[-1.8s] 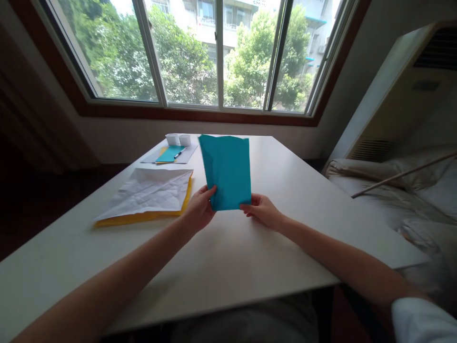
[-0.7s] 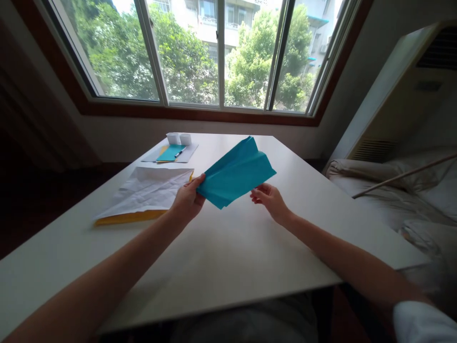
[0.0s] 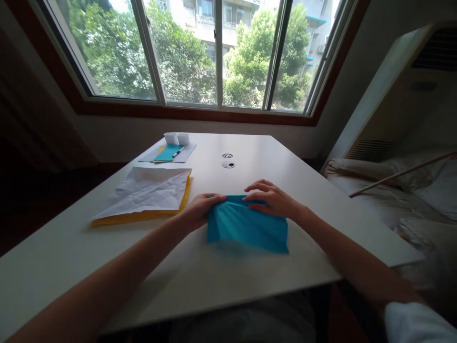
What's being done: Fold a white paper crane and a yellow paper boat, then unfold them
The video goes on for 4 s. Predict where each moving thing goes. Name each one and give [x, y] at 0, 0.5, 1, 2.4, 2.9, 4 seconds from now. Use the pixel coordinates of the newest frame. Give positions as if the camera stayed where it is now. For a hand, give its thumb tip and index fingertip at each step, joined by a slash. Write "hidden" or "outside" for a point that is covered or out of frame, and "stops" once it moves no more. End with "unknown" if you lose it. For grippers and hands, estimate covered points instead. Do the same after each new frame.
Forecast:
creased blue paper sheet: [248, 225] [250, 228] [248, 226] [250, 231] [242, 241] [227, 245]
left hand: [229, 198]/[228, 200] [231, 206]/[234, 203] [229, 204]/[230, 203] [228, 203]/[229, 200] [219, 200]/[220, 201] [234, 224]/[238, 206]
right hand: [253, 205]/[246, 201] [251, 210]/[241, 202] [254, 209]/[241, 200] [253, 197]/[247, 196] [255, 186]/[254, 191] [254, 197]/[256, 198]

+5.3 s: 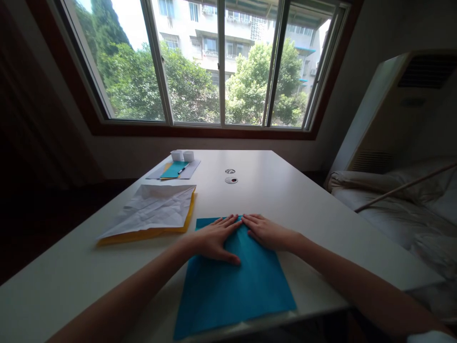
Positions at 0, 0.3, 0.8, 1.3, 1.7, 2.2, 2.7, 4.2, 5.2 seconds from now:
creased blue paper sheet: [234, 271] [234, 271] [236, 269] [246, 261] [245, 253] [177, 207] [153, 210] [142, 204] [143, 209]
left hand: [238, 267]/[243, 221] [236, 265]/[239, 218] [226, 276]/[220, 220] [222, 255]/[214, 217] [225, 220]/[228, 211] [160, 179]/[171, 175] [155, 192]/[153, 189] [188, 203]/[185, 203] unknown
right hand: [247, 233]/[240, 220] [251, 246]/[245, 217] [257, 251]/[248, 215] [260, 247]/[253, 213] [257, 242]/[253, 211] [255, 224]/[253, 202] [255, 223]/[253, 204] [252, 214]/[250, 197] unknown

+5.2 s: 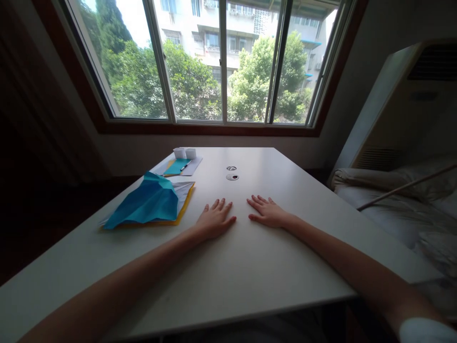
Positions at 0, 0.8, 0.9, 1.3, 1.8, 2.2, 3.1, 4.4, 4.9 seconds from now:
creased blue paper sheet: [146, 203] [146, 203] [146, 203] [146, 203] [146, 203] [146, 203] [146, 203] [149, 201] [158, 189]

